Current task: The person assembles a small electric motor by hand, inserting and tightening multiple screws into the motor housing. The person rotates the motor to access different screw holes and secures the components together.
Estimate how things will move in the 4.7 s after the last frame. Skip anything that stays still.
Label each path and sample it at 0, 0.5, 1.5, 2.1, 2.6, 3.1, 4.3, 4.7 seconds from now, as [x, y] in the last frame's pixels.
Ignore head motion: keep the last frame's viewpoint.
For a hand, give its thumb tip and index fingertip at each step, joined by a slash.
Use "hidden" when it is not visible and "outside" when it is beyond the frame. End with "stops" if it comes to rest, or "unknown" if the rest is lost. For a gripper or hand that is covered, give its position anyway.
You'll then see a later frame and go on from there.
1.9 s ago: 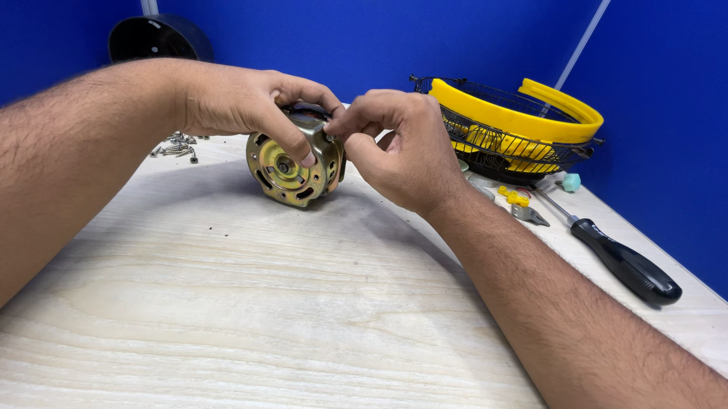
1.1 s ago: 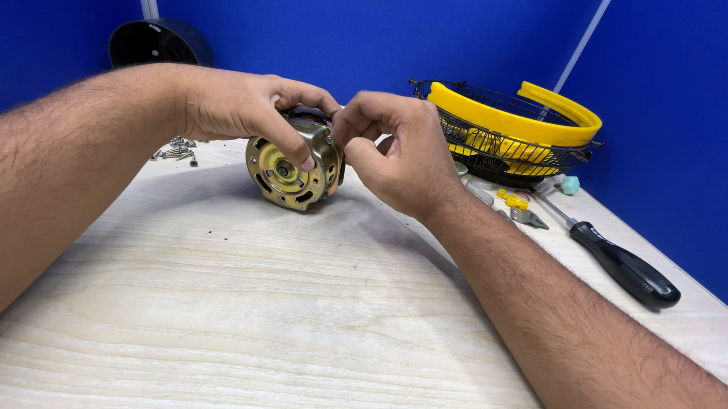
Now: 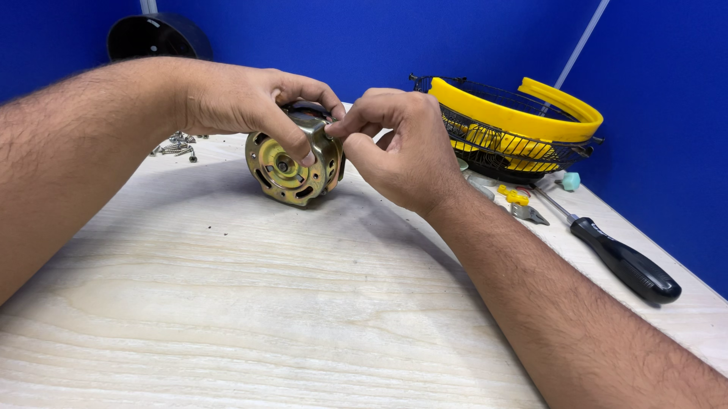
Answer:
left hand: [303, 164]/[342, 124] [302, 165]/[341, 126] [303, 163]/[341, 126] [307, 168]/[338, 130] [315, 170]/[334, 123] [309, 175]/[337, 128] [319, 171]/[334, 130] [319, 171]/[334, 129]
right hand: [359, 137]/[338, 134] [356, 137]/[336, 134] [354, 136]/[340, 138] [345, 137]/[338, 126] [342, 141]/[339, 133] [344, 149]/[343, 142] [360, 151]/[338, 141] [361, 146]/[333, 134]

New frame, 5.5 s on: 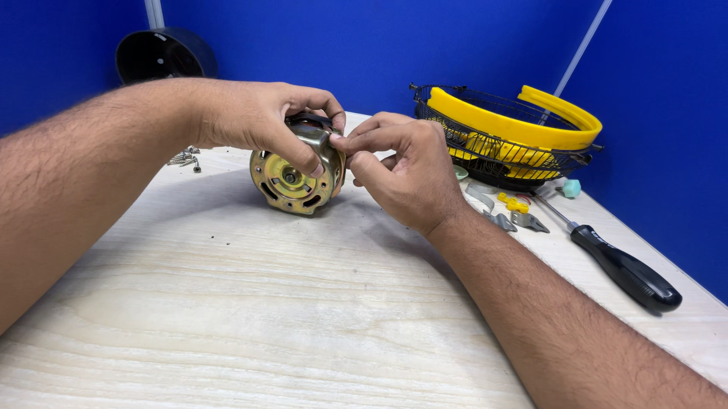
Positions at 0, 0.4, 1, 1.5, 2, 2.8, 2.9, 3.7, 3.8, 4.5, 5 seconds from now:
brass-colored electric motor: [298, 167] [298, 168] [299, 166] [296, 167] [297, 166] [296, 165] [296, 164] [301, 161] [301, 161] [296, 147] [294, 150]
left hand: [323, 179]/[340, 138] [321, 179]/[336, 138] [321, 178]/[337, 139] [320, 178]/[335, 138] [321, 177]/[335, 139] [321, 174]/[334, 138] [322, 174]/[334, 137] [333, 160]/[318, 111] [330, 156]/[316, 113] [305, 123]/[308, 111] [301, 136]/[301, 110]
right hand: [356, 150]/[336, 145] [362, 148]/[341, 148] [362, 156]/[334, 143] [345, 153]/[335, 153] [356, 155]/[330, 140] [344, 147]/[336, 161] [355, 143]/[342, 160] [362, 162]/[355, 142] [363, 165]/[351, 147] [338, 173]/[345, 141] [337, 169]/[341, 149]

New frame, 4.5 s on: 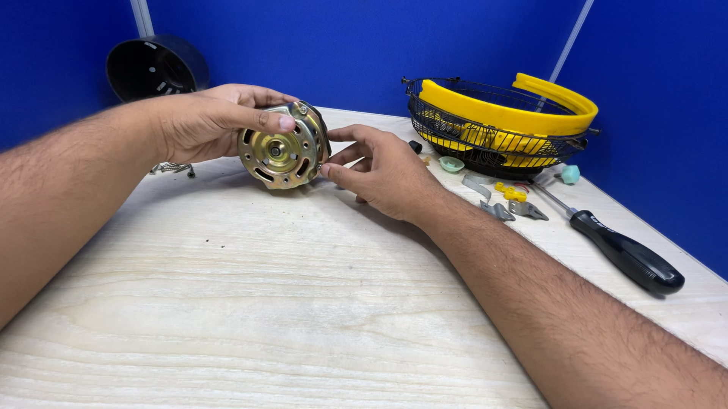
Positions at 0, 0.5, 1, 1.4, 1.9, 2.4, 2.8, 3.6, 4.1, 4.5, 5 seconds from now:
brass-colored electric motor: [283, 147] [281, 150] [264, 151] [287, 147] [278, 148] stops
left hand: [289, 123]/[295, 110] [287, 136]/[288, 110] [254, 147]/[276, 103] [271, 149]/[272, 105] [308, 188]/[311, 116] [308, 184]/[309, 117] stops
right hand: [326, 171]/[333, 138] [324, 167]/[329, 146] [327, 166]/[319, 127] [307, 163]/[329, 112] [302, 170]/[313, 117] [303, 169]/[302, 126] [306, 169]/[309, 125] [307, 168]/[308, 131] [305, 169]/[300, 123] [306, 169]/[313, 132] [306, 167]/[301, 126]

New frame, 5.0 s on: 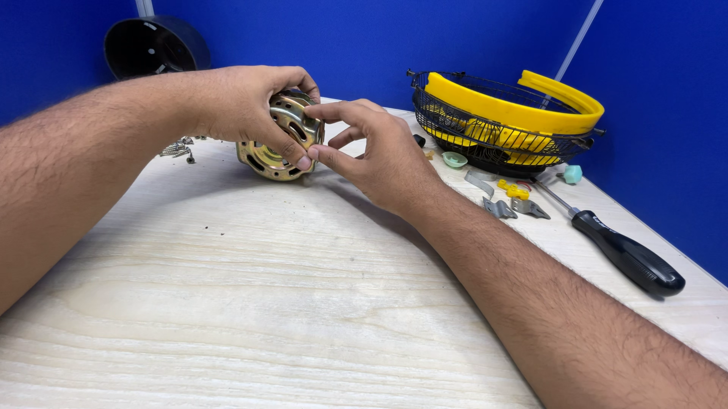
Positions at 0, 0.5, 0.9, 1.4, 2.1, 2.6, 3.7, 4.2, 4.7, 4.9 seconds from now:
brass-colored electric motor: [281, 136] [279, 135] [292, 129] [256, 138] [272, 142] stops
left hand: [314, 172]/[311, 108] [313, 172]/[311, 109] [313, 129]/[310, 87] [278, 157]/[277, 94] [299, 163]/[304, 99] [310, 167]/[306, 113] [313, 167]/[308, 121] stops
right hand: [311, 157]/[307, 114] [311, 156]/[314, 116] [315, 151]/[340, 93] [306, 157]/[318, 122] [297, 164]/[314, 110] [322, 161]/[305, 117] [335, 156]/[308, 122] [326, 152]/[312, 120] [322, 152]/[312, 126] [317, 149]/[313, 124]

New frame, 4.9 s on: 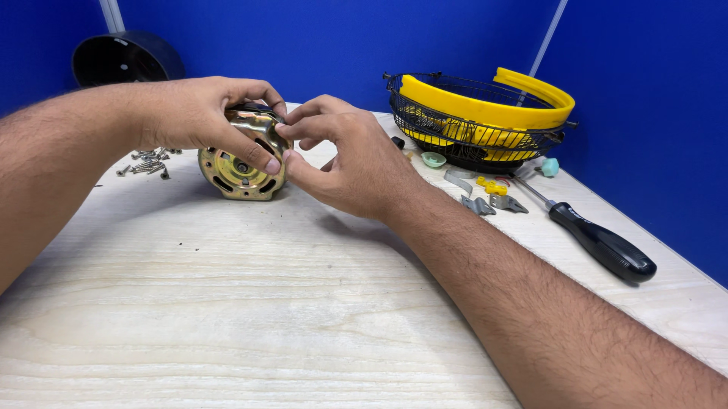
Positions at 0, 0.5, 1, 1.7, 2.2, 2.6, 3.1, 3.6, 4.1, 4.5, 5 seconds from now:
brass-colored electric motor: [246, 153] [246, 153] [246, 152] [271, 148] [259, 152] stops
left hand: [283, 171]/[279, 128] [286, 172]/[280, 129] [289, 173]/[281, 129] [272, 144]/[276, 90] [265, 168]/[285, 103] [284, 169]/[294, 119] [279, 161]/[293, 121] [287, 159]/[291, 120] [284, 157]/[292, 121] [286, 156]/[286, 120] [263, 73]/[260, 89]
right hand: [284, 158]/[280, 132] [290, 157]/[280, 125] [287, 161]/[281, 129] [278, 177]/[320, 76] [270, 169]/[312, 61] [278, 166]/[304, 112] [281, 162]/[299, 131] [279, 165]/[294, 127] [278, 167]/[296, 132] [276, 164]/[312, 120] [271, 183]/[307, 120]

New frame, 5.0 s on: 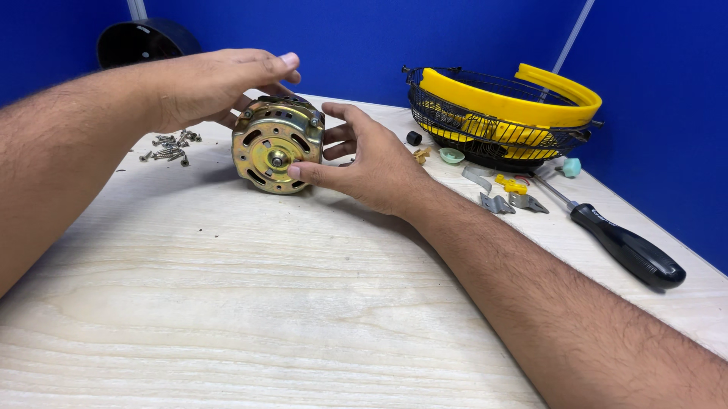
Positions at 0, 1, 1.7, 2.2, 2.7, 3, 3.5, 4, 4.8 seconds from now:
left hand: [291, 66]/[285, 82] [280, 79]/[263, 125] [273, 86]/[251, 142] [274, 87]/[252, 151] [275, 85]/[256, 144] [277, 90]/[257, 137] [276, 121]/[260, 108] [281, 142]/[262, 108] [270, 141]/[276, 110]
right hand: [294, 175]/[330, 114] [296, 177]/[322, 101] [316, 168]/[323, 103] [324, 171]/[322, 104] [329, 124]/[331, 119] [320, 122]/[330, 114] [301, 170]/[331, 88] [302, 173]/[320, 103] [299, 164]/[325, 105]

